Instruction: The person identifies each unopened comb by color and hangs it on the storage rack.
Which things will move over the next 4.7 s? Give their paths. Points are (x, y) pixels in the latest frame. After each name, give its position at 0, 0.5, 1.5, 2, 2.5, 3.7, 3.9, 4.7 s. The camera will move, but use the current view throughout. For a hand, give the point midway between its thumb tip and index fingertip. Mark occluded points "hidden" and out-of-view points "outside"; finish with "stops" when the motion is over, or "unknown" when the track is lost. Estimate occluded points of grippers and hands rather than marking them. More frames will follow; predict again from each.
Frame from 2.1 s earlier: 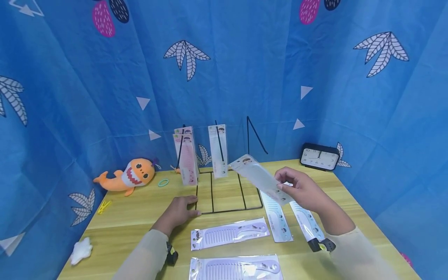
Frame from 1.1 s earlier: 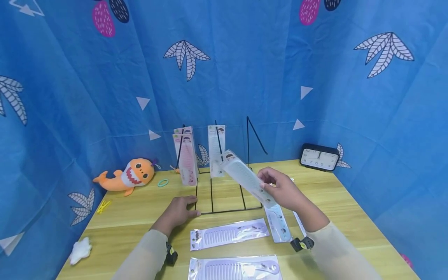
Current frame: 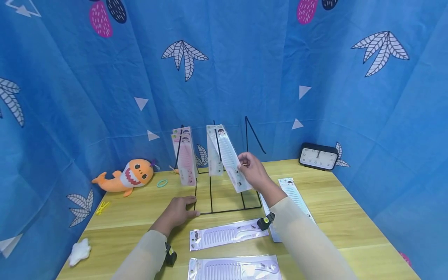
packaged light blue comb: (231, 159) (222, 155) (217, 153) stops
right hand: (239, 162) (231, 161) (227, 160) (240, 164) (283, 182) (305, 205) (305, 205) (315, 200)

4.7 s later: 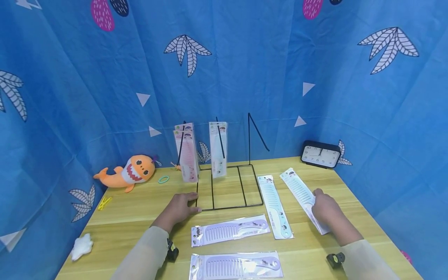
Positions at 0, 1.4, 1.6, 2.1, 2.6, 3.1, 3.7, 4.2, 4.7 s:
packaged light blue comb: (306, 199) (283, 178) (268, 181) (247, 183) (242, 183) (234, 173) (225, 160) (221, 157) (220, 155)
right hand: (318, 198) (293, 189) (281, 189) (261, 191) (255, 191) (244, 181) (233, 168) (230, 164) (228, 161)

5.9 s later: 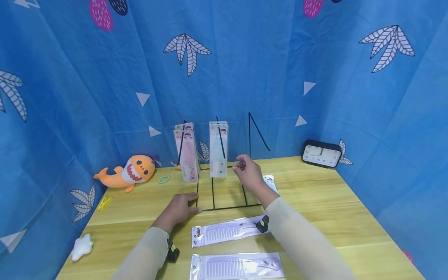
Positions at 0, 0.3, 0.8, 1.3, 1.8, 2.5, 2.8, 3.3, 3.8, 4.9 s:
packaged light blue comb: (271, 185) (271, 185) (271, 185) (282, 209) (288, 206) (303, 195) (305, 189) (307, 175) (309, 169) (250, 184)
right hand: (236, 163) (256, 178) (277, 198) (280, 205) (292, 204) (306, 190) (311, 186) (312, 181) (310, 178) (264, 187)

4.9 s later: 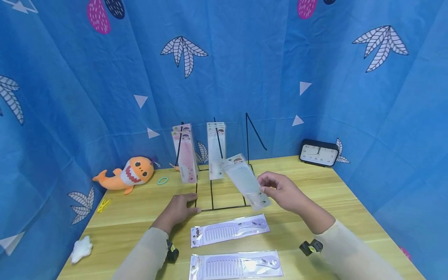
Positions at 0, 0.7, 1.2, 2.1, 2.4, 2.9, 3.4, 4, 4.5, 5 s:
packaged light blue comb: (246, 182) (240, 181) (232, 170) (220, 159) (219, 157) stops
right hand: (261, 186) (253, 184) (242, 174) (230, 166) (229, 164) (228, 163) (233, 165) (242, 217) (252, 258) (258, 261)

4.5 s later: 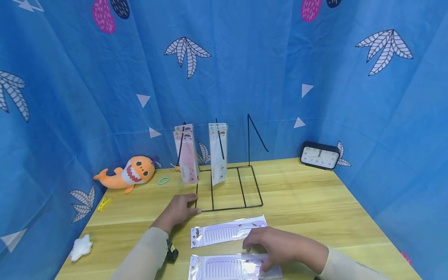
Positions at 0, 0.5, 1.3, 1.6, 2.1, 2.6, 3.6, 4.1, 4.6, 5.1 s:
packaged purple comb: (235, 268) (236, 267) (244, 266) (247, 265) (250, 231) (266, 193) (274, 179) (269, 175) (259, 157) (256, 149)
right hand: (252, 260) (258, 263) (262, 255) (265, 252) (275, 225) (284, 201) (285, 194) (278, 188) (267, 170) (265, 162)

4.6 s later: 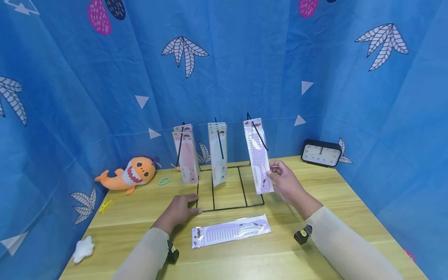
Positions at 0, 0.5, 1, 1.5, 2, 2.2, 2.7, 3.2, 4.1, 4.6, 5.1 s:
packaged purple comb: (259, 156) (255, 148) (253, 146) (251, 143) stops
packaged purple comb: (231, 231) (231, 231) (231, 231) (231, 231) (231, 231) (231, 231) (231, 231) (231, 231) (231, 231) (234, 230) (236, 223)
right hand: (268, 169) (265, 161) (261, 158) (259, 155) (259, 155) (259, 154) (262, 156) (246, 199) (245, 228) (244, 226) (248, 215)

